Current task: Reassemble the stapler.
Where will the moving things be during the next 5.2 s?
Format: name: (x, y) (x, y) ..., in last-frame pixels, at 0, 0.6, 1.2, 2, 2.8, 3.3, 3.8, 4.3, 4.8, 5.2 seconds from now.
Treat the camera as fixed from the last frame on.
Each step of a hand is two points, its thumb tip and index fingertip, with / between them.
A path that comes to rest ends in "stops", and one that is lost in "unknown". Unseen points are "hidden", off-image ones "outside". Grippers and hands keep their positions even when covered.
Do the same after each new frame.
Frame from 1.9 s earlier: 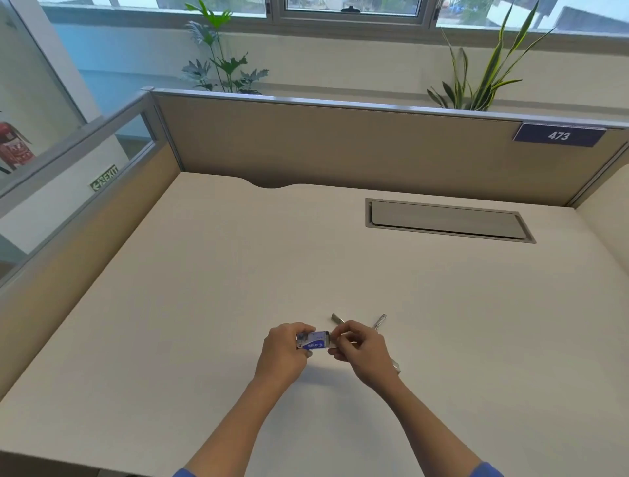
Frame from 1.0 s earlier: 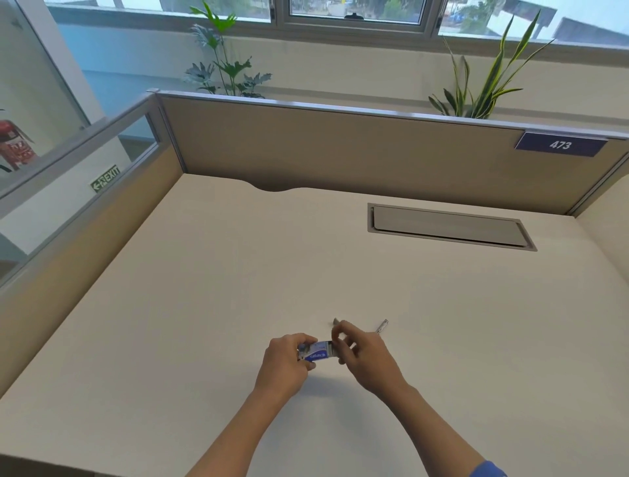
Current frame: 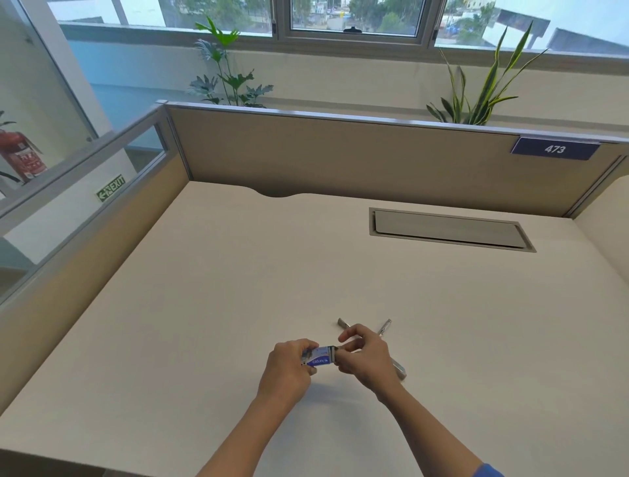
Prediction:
strip of staples: hidden hidden hidden (354, 342) (354, 358) (353, 360) hidden hidden hidden hidden
left hand: (313, 369)/(317, 344) (314, 370)/(314, 346) (313, 372)/(318, 350) (313, 374)/(315, 353) (317, 365)/(315, 345) (327, 367)/(333, 337) (328, 368)/(329, 335) (321, 367)/(328, 338) (317, 367)/(326, 341) (326, 365)/(325, 340)
right hand: (337, 355)/(341, 345) (333, 352)/(332, 350) (336, 348)/(335, 353) (359, 341)/(366, 349) (345, 360)/(328, 349) (346, 364)/(329, 355) (360, 350)/(346, 347) (336, 350)/(333, 356) (340, 354)/(336, 356) (339, 352)/(329, 349)

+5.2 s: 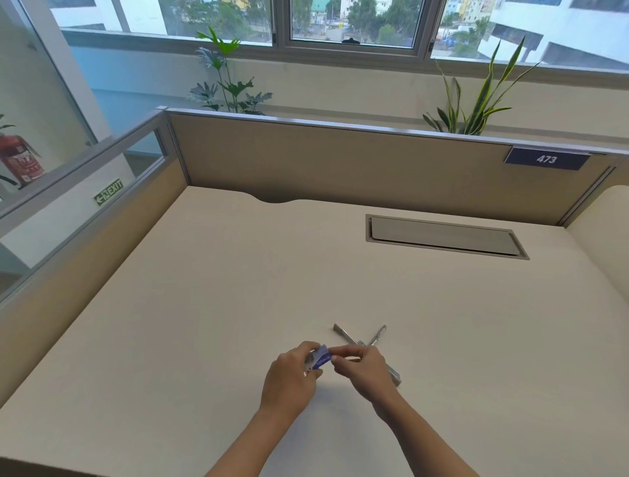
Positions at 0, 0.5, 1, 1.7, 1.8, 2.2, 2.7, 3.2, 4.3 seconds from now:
small blue staple box: (318, 358) (310, 337) (303, 329) stops
metal stapler: (366, 350) (366, 350) (366, 350) (376, 355) (376, 356) (376, 340) (395, 341) (405, 344) (402, 351)
strip of staples: hidden hidden (409, 350) (409, 333) (409, 331) (410, 320) (404, 305) (402, 312) hidden
left hand: (320, 370)/(320, 345) (312, 346)/(305, 336) (351, 344)/(339, 327) (374, 341)/(369, 342) (373, 340)/(368, 341) (370, 327)/(370, 325) (396, 319)/(397, 310) (403, 322)/(409, 313) (401, 328)/(408, 320)
right hand: (334, 357)/(324, 354) (368, 350)/(367, 341) (399, 349)/(395, 343) (394, 370)/(395, 362) (396, 361)/(398, 358) (407, 319)/(407, 319) (406, 309)/(405, 300) (405, 313)/(401, 291) (408, 319)/(394, 293)

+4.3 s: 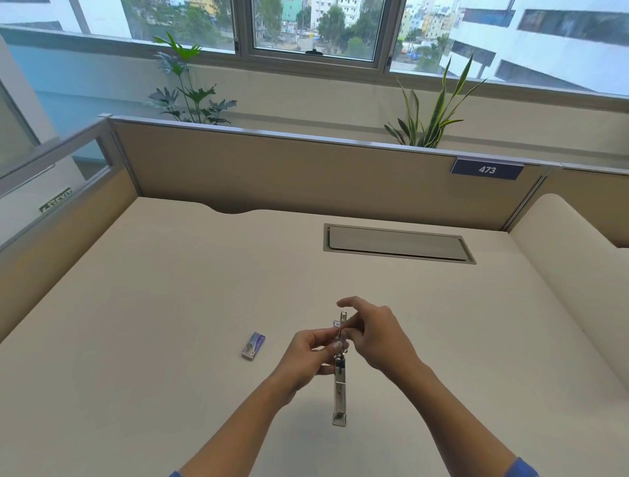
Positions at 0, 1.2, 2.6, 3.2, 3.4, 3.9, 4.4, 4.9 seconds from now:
metal stapler: (340, 366) (335, 373) (331, 379) (337, 383) (329, 375) (327, 373) (319, 365) (322, 350)
left hand: (342, 342)/(350, 333) (339, 342)/(346, 334) (329, 356)/(339, 338) (333, 363)/(345, 347) (326, 356)/(334, 337) (327, 352)/(334, 329) (320, 342)/(320, 324) (320, 340)/(321, 327)
right hand: (350, 331)/(336, 306) (343, 340)/(333, 323) (330, 356)/(335, 337) (340, 327)/(338, 339) (335, 335)/(325, 328) (326, 338)/(324, 324) (325, 363)/(331, 326) (326, 362)/(322, 354)

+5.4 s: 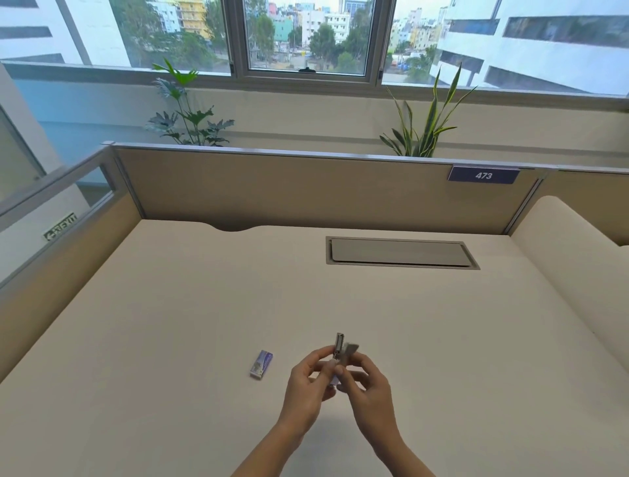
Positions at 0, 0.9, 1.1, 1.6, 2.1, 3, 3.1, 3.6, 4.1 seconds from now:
metal stapler: (341, 359) (338, 370) (340, 369) (336, 379) (331, 384) (316, 402) (315, 402) (305, 386) (302, 382)
left hand: (336, 359)/(339, 345) (332, 376)/(326, 355) (335, 383)/(331, 358) (331, 386)/(328, 356) (328, 388)/(327, 367) (336, 405)/(328, 384) (333, 403)/(328, 388) (310, 391)/(323, 388) (307, 380)/(324, 386)
right hand: (337, 365)/(339, 352) (334, 368)/(341, 355) (336, 369)/(333, 373) (336, 375)/(330, 388) (335, 381)/(330, 396) (321, 380)/(298, 385) (312, 394)/(299, 385) (301, 413)/(293, 396) (301, 409)/(291, 394)

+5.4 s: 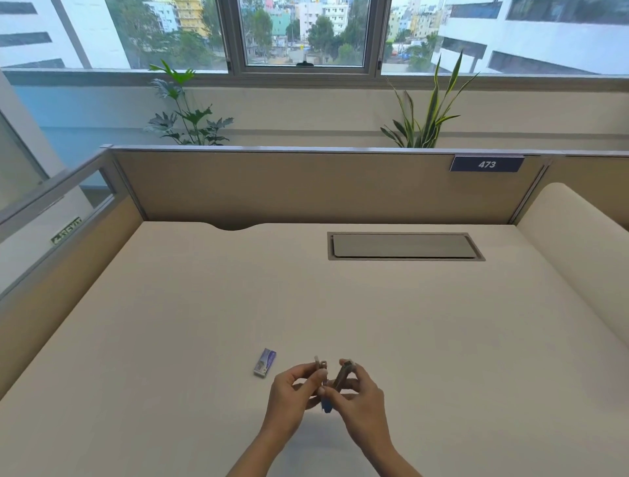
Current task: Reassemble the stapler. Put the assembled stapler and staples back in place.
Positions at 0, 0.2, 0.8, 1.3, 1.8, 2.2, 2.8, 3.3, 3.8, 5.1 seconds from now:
metal stapler: (330, 383) (329, 385) (317, 386) (318, 384) (307, 382) (308, 377) (307, 377) (305, 379) (303, 376) (358, 365)
left hand: (322, 373)/(324, 368) (322, 378)/(324, 371) (313, 388)/(319, 380) (311, 384)/(316, 374) (298, 372)/(310, 364) (303, 367)/(313, 365) (299, 369)/(309, 363) (301, 377)/(312, 368) (297, 369)/(309, 365) (285, 366)/(289, 348)
right hand: (321, 388)/(337, 367) (322, 390)/(326, 376) (309, 390)/(308, 374) (309, 388)/(306, 373) (308, 394)/(305, 371) (304, 404)/(305, 378) (305, 391)/(306, 379) (309, 388)/(309, 383) (301, 391)/(302, 378) (360, 357)/(360, 361)

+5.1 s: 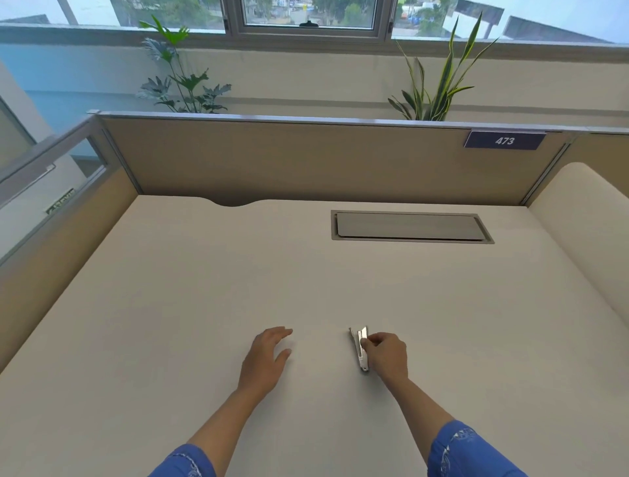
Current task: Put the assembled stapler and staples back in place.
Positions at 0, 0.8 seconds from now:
left hand: (287, 348)/(291, 330) (272, 356)/(274, 327)
right hand: (364, 340)/(363, 344) (355, 359)/(365, 346)

